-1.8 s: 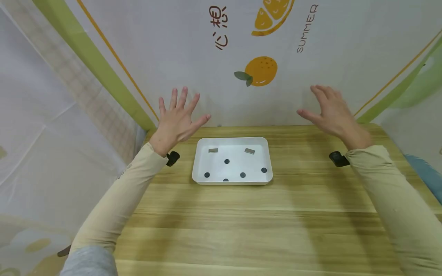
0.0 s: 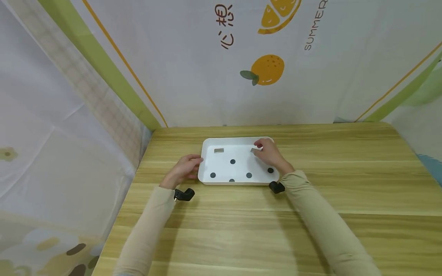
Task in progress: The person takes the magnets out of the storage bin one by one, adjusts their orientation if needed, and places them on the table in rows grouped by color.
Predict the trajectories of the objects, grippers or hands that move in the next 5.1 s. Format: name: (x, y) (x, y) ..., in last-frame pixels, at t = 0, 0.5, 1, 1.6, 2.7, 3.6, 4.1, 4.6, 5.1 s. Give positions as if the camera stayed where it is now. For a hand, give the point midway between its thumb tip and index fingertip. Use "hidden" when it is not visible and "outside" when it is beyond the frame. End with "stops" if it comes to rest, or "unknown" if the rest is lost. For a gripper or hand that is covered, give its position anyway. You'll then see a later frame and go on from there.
right hand: (250, 148) (252, 150) (254, 154) stops

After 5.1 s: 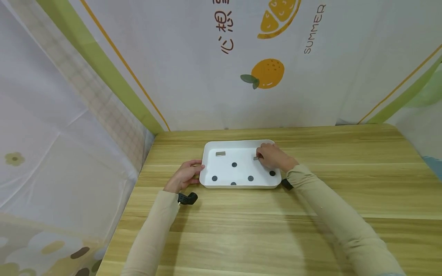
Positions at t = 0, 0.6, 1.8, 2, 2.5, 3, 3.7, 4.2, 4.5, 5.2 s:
silver rectangular magnet: (257, 159) (257, 156) (269, 142) (273, 141) (281, 139) (287, 139) (293, 144) (295, 150) (296, 153) (296, 154)
right hand: (256, 160) (256, 157) (265, 142) (269, 141) (277, 139) (282, 141) (288, 145) (290, 151) (291, 154) (291, 155)

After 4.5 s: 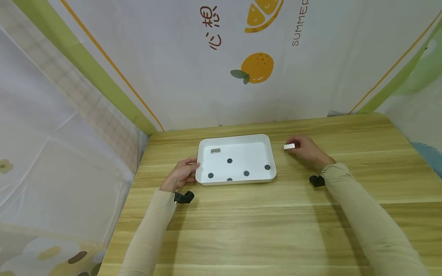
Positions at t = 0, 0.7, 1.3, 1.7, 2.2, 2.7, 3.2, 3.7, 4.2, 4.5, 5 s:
right hand: (284, 148) (285, 149) (285, 149) (285, 149) (285, 149) (285, 149) (284, 149) (285, 148) (284, 139) (273, 132) (248, 131)

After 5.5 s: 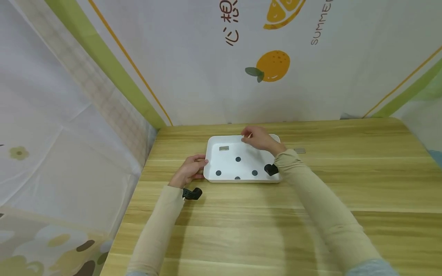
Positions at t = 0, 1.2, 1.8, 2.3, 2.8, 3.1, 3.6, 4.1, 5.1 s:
right hand: (239, 138) (223, 152) (223, 152) (223, 150) (224, 151) (223, 151) (224, 153) (224, 153) (222, 147)

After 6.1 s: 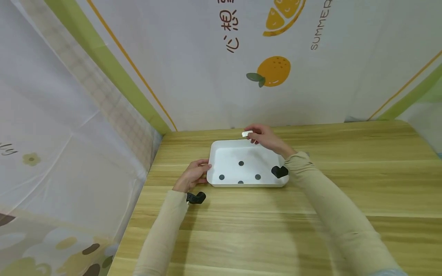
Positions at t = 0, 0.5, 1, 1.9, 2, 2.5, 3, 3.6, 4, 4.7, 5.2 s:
silver rectangular magnet: (247, 133) (259, 130) (272, 127) (299, 126) (302, 127) (316, 131) (325, 139) (332, 147) (332, 151) stops
right hand: (243, 133) (254, 132) (266, 130) (292, 128) (296, 128) (310, 132) (319, 139) (327, 148) (326, 153) stops

